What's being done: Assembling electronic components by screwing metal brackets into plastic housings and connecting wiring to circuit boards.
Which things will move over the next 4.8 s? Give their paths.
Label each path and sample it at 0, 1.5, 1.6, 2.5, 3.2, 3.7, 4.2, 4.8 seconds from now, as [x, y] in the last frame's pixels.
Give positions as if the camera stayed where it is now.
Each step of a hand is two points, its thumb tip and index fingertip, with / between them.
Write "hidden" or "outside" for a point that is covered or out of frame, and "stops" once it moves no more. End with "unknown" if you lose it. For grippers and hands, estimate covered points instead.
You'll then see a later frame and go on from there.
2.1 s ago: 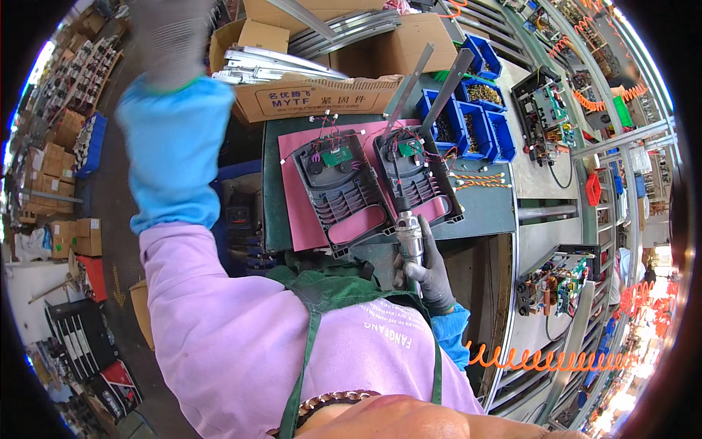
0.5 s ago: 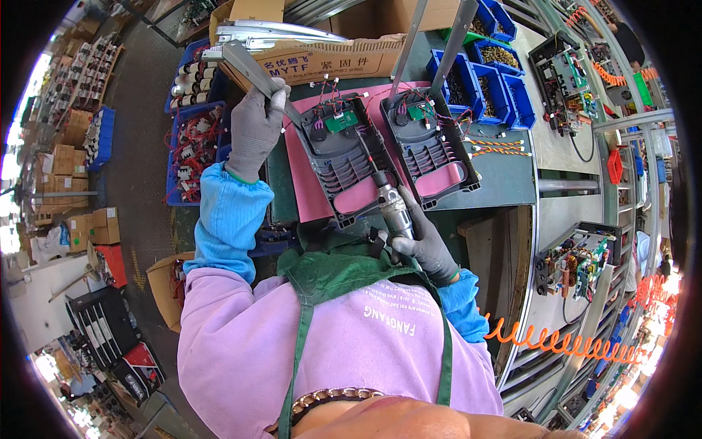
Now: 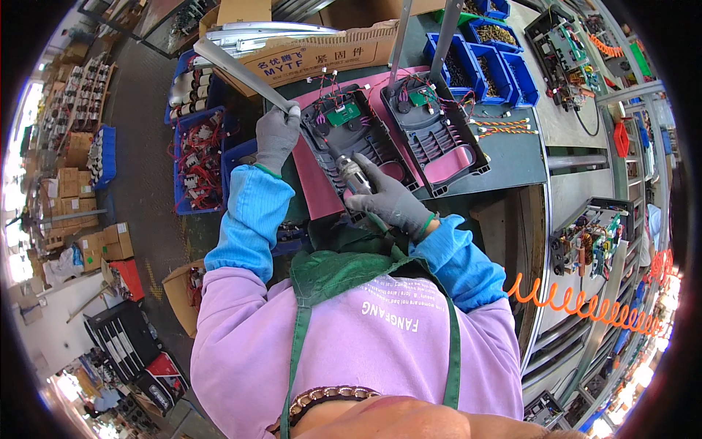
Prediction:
long metal bracket: [248, 77] [253, 64] [252, 63] [259, 68] [257, 74] [255, 77] [250, 80] [247, 83]
right hand: [351, 203]/[360, 157] [337, 199]/[350, 159] [336, 198]/[349, 161] [340, 200]/[345, 154] [342, 203]/[344, 158] stops

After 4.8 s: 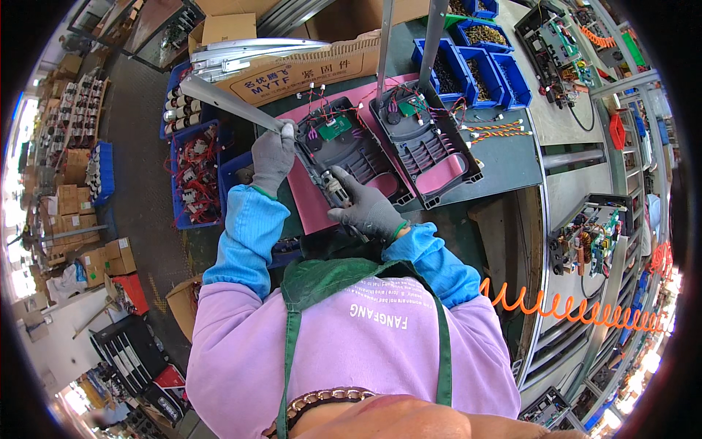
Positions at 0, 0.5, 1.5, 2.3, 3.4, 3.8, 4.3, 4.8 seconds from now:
silver pneumatic screwdriver: [335, 191] [465, 217] [484, 234] [431, 215] [435, 212] [458, 218] [450, 218] [433, 227]
long metal bracket: hidden hidden hidden hidden hidden hidden outside [278, 37]
left hand: [289, 125]/[292, 128] [413, 143]/[411, 136] [480, 91]/[477, 89] [385, 115]/[394, 115] [328, 4]/outside [327, 6]/[323, 1] outside [280, 32]/[284, 19]
right hand: [332, 220]/[339, 172] [483, 242]/[452, 212] [487, 268]/[484, 222] [425, 259]/[443, 193] [434, 249]/[446, 186] [452, 250]/[465, 204] [448, 253]/[458, 199] [436, 265]/[435, 205]

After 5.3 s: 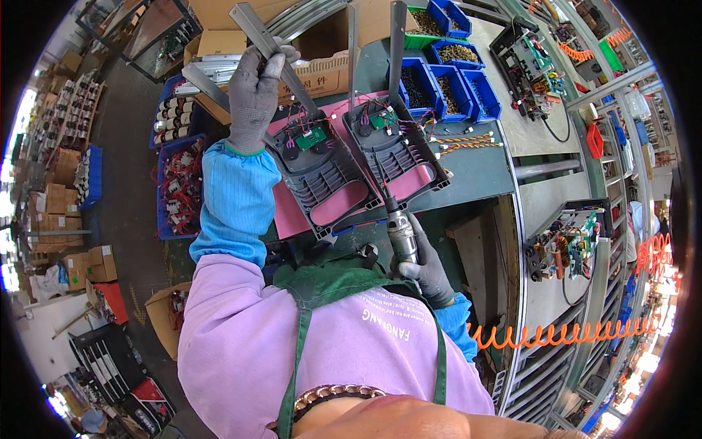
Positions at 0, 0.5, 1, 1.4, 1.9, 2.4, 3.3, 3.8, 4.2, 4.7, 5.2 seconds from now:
silver pneumatic screwdriver: [401, 236] [396, 232] [380, 220] [358, 182] [349, 174] [347, 170] [337, 163] [343, 163] stops
long metal bracket: [276, 60] [299, 58] [301, 60] [290, 55] [286, 57] [290, 58] [278, 62] [278, 64] [287, 65] [301, 68] [302, 68]
left hand: [278, 57]/[282, 44] [300, 58]/[306, 44] [307, 82]/[316, 68] [314, 102]/[318, 99] [308, 97]/[310, 96] [307, 96]/[310, 94] [305, 101]/[305, 100] [305, 105]/[301, 102] [310, 108]/[307, 102] [316, 104]/[313, 100] [317, 106]/[316, 102]
right hand: [400, 270]/[407, 217] [398, 267]/[402, 216] [380, 254]/[388, 200] [350, 202]/[362, 166] [338, 194]/[354, 159] [336, 190]/[351, 156] [336, 189]/[345, 146] [339, 187]/[344, 146] [339, 195]/[352, 149] stops

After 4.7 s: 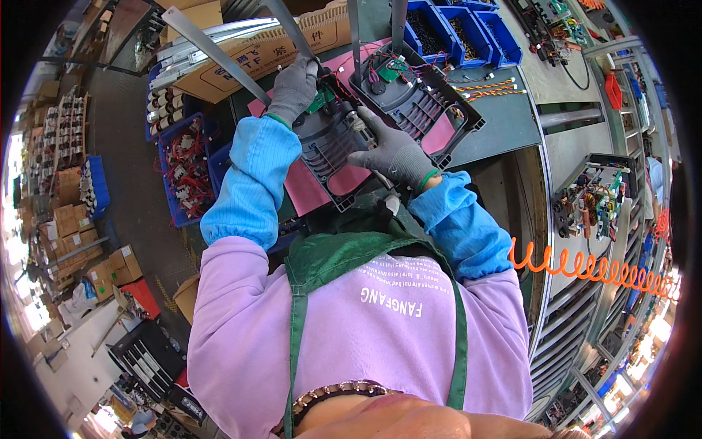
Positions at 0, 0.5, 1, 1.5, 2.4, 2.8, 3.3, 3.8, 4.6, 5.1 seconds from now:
silver pneumatic screwdriver: [360, 131] [359, 129] [358, 129] [355, 130] [356, 125] [355, 129] [360, 127] [356, 129] [462, 231] [526, 303]
long metal bracket: [290, 26] [290, 26] [295, 25] [285, 27] [294, 30] [307, 30] [305, 27] [303, 22] [251, 30] [295, 29]
gray plastic housing with circuit board: [329, 145] [329, 145] [329, 145] [329, 145] [329, 145] [329, 145] [329, 145] [329, 145] [322, 143] [352, 152]
left hand: [314, 63]/[310, 58] [316, 65]/[313, 59] [317, 64]/[316, 60] [312, 66]/[311, 61] [315, 61]/[311, 57] [321, 58]/[316, 56] [320, 61]/[318, 59] [319, 63]/[317, 60] [290, 63]/[287, 53] [336, 106]/[323, 89]
right hand: [354, 162]/[366, 110] [353, 163]/[364, 110] [353, 162]/[365, 111] [349, 161]/[358, 110] [346, 153]/[362, 106] [353, 160]/[360, 105] [358, 160]/[365, 108] [356, 159]/[363, 107] [458, 269]/[477, 218] [525, 312]/[526, 308]

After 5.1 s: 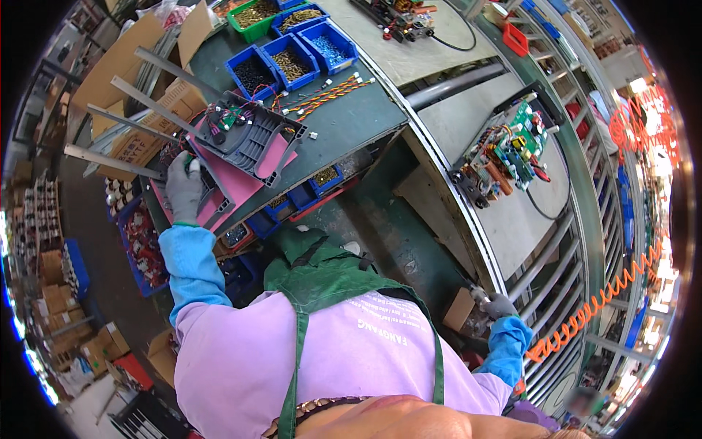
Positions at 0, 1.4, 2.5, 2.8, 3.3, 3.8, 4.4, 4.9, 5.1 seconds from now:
gray plastic housing with circuit board: [203, 195] hidden [188, 190] stops
gray and blue plastic housing with two brackets: [250, 137] [319, 134] [481, 241] [479, 233] [479, 238] [480, 241] [477, 246] [481, 244] [483, 244]
red and black twisted wire: hidden [300, 96] [453, 161] [436, 148] [435, 166] [442, 173] [442, 166] [452, 166] [439, 179]
left hand: [195, 163]/[185, 152] [292, 138]/[241, 95] [441, 117]/[447, 124] [417, 99]/[399, 86] [423, 123]/[435, 116] [414, 135]/[420, 137] [440, 137]/[443, 136] [446, 145]/[447, 144] [444, 148]/[447, 145]
right hand: [481, 306]/[485, 301] [476, 227]/[474, 216] [502, 252]/[511, 243] [504, 245]/[513, 240] [505, 246]/[515, 242] [517, 247]/[516, 245] stops

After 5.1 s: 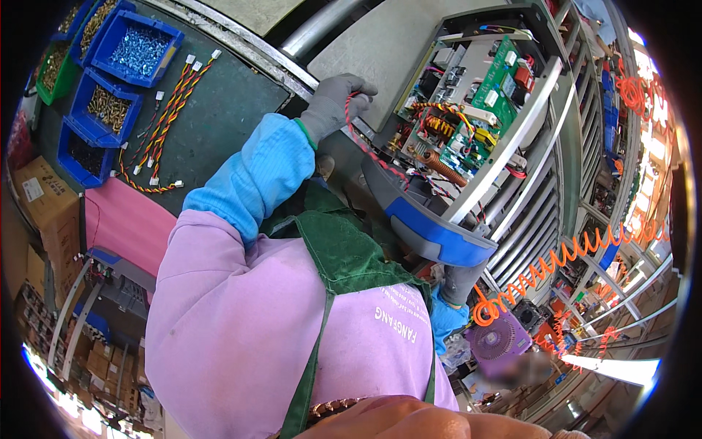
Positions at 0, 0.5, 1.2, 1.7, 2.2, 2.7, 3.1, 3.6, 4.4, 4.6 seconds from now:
gray and blue plastic housing with two brackets: [430, 222] [435, 216] [437, 214] [443, 213] [449, 209] [454, 205] [450, 207] [449, 213] [459, 206] [462, 200]
red and black twisted wire: [364, 145] [371, 125] [376, 136] [408, 146] [421, 145] [426, 140] [417, 142] [400, 142] [430, 131] [438, 124]
left hand: [366, 97]/[370, 89] [376, 92]/[383, 92] [382, 101]/[384, 92] [410, 119]/[416, 113] [416, 119]/[433, 109] [416, 119]/[435, 106] [423, 125]/[430, 113] [420, 123]/[424, 111] [418, 115]/[433, 110] [417, 113]/[436, 106]
right hand: [468, 241]/[475, 228] [468, 233]/[477, 221] [472, 232]/[476, 222] [467, 236]/[483, 226] [468, 235]/[493, 224] [473, 234]/[486, 225] [466, 235]/[495, 222] [473, 240]/[490, 229] [473, 232]/[490, 220] [473, 230]/[484, 220]

